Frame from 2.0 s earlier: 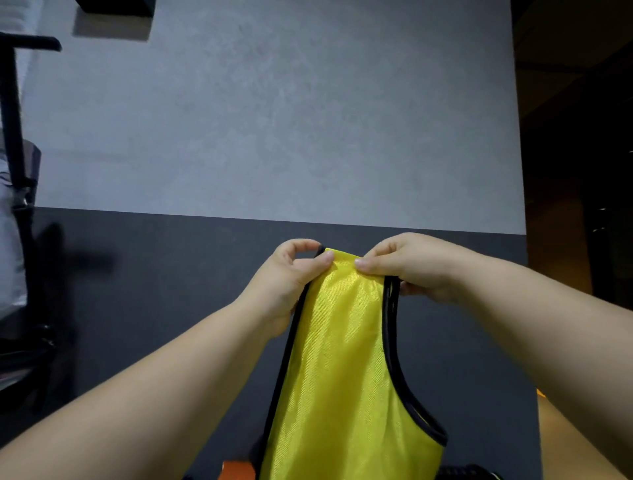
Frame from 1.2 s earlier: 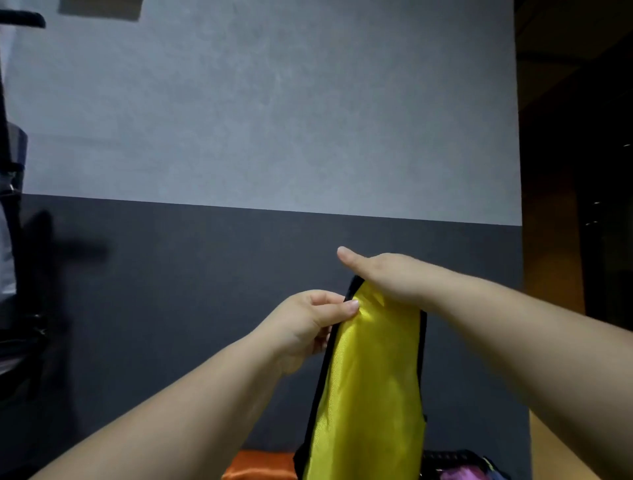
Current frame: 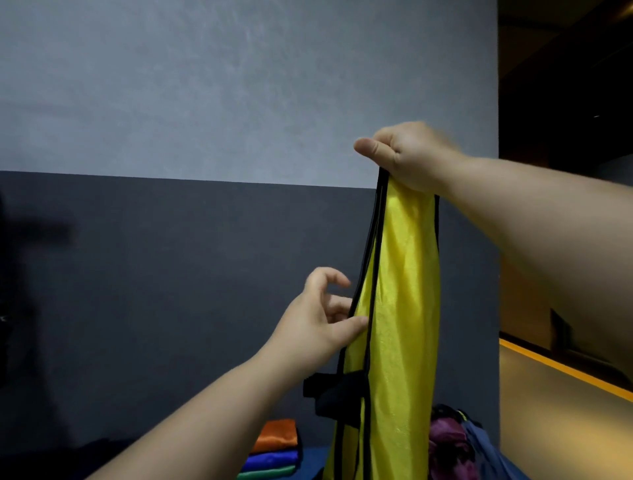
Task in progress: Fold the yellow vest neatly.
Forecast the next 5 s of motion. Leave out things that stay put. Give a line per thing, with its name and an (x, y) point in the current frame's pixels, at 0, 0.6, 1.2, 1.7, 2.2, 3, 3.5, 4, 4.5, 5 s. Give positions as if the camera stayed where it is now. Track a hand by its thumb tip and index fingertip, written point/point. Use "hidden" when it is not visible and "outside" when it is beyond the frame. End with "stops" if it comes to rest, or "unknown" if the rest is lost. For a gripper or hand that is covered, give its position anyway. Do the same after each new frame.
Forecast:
yellow vest with black trim: (394, 366) (419, 370) (414, 366) (431, 375) (394, 377) (392, 384) (353, 376) (359, 378) (363, 367) (339, 388)
left hand: (370, 315)/(351, 289) (367, 331)/(357, 289) (383, 313)/(392, 305) (393, 354)/(373, 358) (342, 354)/(328, 370) (334, 378)/(332, 363) (327, 339)/(309, 332) (331, 340)/(318, 337) (323, 314)/(320, 328) (332, 304)/(333, 311)
right hand: (352, 139)/(392, 162) (364, 130)/(401, 153) (354, 136)/(392, 159) (367, 155)/(411, 170) (372, 176)/(416, 193) (371, 174)/(416, 191) (390, 182)/(428, 204) (398, 189)/(440, 204) (421, 190)/(452, 216) (342, 294)/(345, 283)

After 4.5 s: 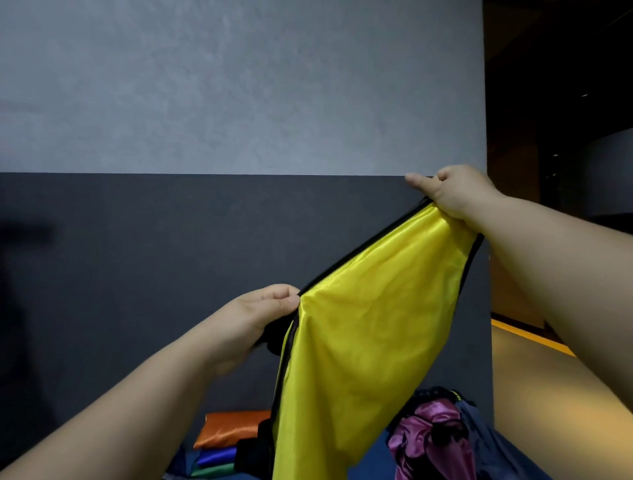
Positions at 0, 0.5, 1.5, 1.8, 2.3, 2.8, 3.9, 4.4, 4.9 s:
yellow vest with black trim: (351, 351) (327, 374) (320, 394) (306, 388) (252, 381) outside outside outside outside
left hand: (307, 302)/(306, 316) (317, 291)/(319, 298) (310, 301)/(283, 291) (305, 340)/(294, 308) (253, 347)/(256, 338) outside outside outside outside
right hand: (404, 173)/(436, 198) (326, 281)/(330, 269) (304, 292)/(306, 296) (291, 276)/(293, 279) (298, 285)/(301, 290) (379, 440)/(377, 438) (401, 452)/(392, 446) (401, 448)/(396, 441) (399, 446)/(394, 439)

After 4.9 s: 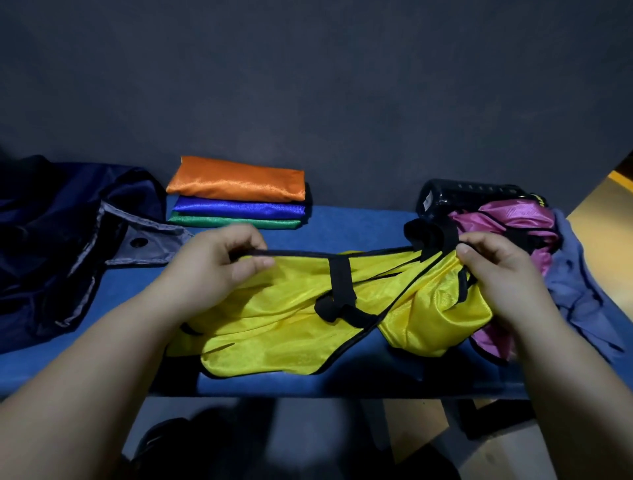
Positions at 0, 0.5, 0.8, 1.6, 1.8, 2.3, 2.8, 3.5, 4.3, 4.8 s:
left hand: (279, 263)/(263, 260) (272, 281)/(263, 265) (277, 314)/(270, 294) (268, 304)/(266, 307) (266, 300)/(267, 297) (283, 305)/(265, 305) (269, 301)/(262, 314) (268, 339)/(260, 314) (250, 271)/(227, 278) (219, 250)/(234, 237)
right hand: (455, 246)/(454, 237) (457, 245)/(455, 236) (455, 247)/(452, 239) (451, 249)/(450, 242) (452, 249)/(450, 241) (452, 250)/(449, 242) (452, 251)/(448, 242) (451, 251)/(448, 243) (450, 252)/(448, 247) (448, 252)/(446, 250)

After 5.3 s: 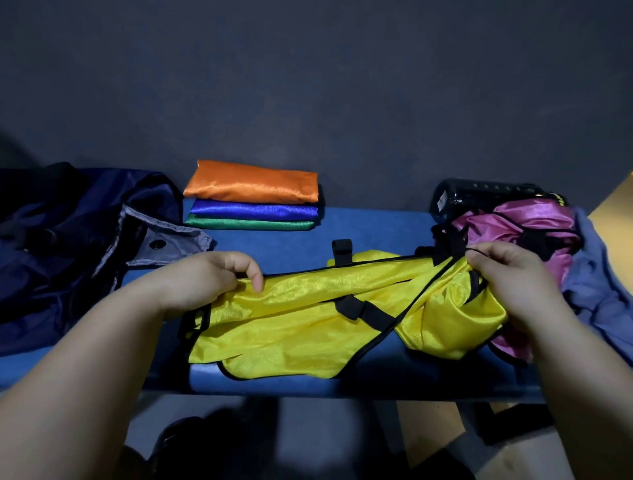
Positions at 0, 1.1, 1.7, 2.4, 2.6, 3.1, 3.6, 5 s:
yellow vest with black trim: (346, 315) (351, 311) (349, 311) (344, 311) (339, 307) (342, 306) (345, 307) (367, 303)
left hand: (231, 282)/(259, 290) (288, 321)/(283, 273) (285, 299)/(287, 291) (280, 281)/(262, 290) (269, 259)/(241, 277) (253, 254)/(254, 254) (251, 274)/(260, 255) (292, 312)/(281, 323)

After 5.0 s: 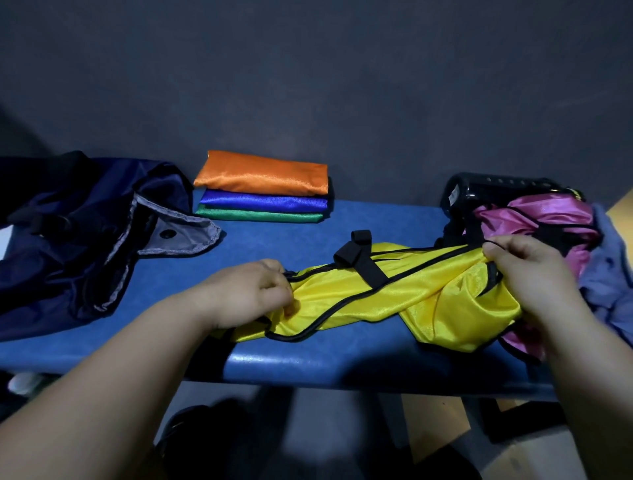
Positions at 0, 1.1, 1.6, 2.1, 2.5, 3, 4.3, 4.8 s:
yellow vest with black trim: (376, 295) (375, 293) (377, 293) (357, 281) (284, 302) (304, 308) (309, 298) (312, 300)
left hand: (301, 302)/(290, 314) (299, 295)/(278, 309) (318, 292)/(266, 291) (228, 243)/(235, 240) (56, 192)/(61, 155) (179, 230)/(185, 216) (421, 325)/(415, 276) (465, 328)/(462, 280)
right hand: (483, 244)/(479, 239) (484, 244)/(479, 240) (483, 246)/(477, 241) (486, 237)/(487, 230) (490, 220)/(476, 203) (406, 215)/(409, 217) (555, 253)/(581, 247) (559, 230)/(568, 246)

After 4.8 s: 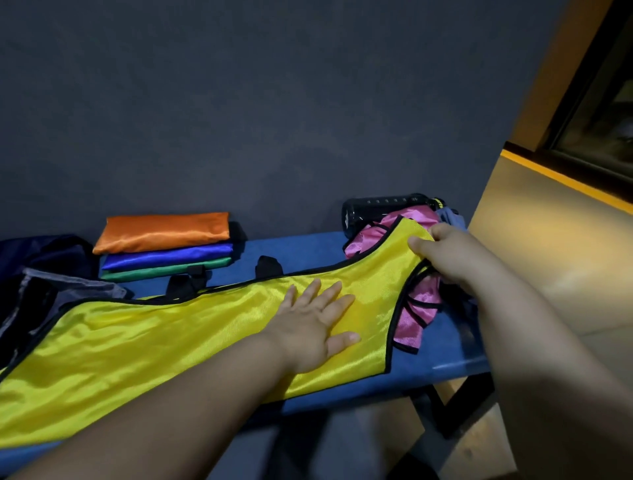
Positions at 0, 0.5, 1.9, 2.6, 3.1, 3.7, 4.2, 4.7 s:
yellow vest with black trim: (218, 341) (212, 342) (221, 354) (205, 358) (179, 361) (221, 341) (227, 338) (188, 350)
left hand: (355, 335)/(352, 293) (340, 287)/(336, 268) (248, 276)/(252, 259) (250, 285)/(243, 260) (278, 350)/(277, 307) (312, 333)/(303, 296) (313, 336)/(306, 296) (187, 285)/(198, 282)
right hand: (408, 237)/(421, 248) (368, 231)/(371, 225) (347, 339)/(328, 324) (328, 338)/(331, 335) (333, 316)/(345, 309) (349, 292)/(374, 298) (345, 281)/(342, 278) (250, 264)/(244, 253)

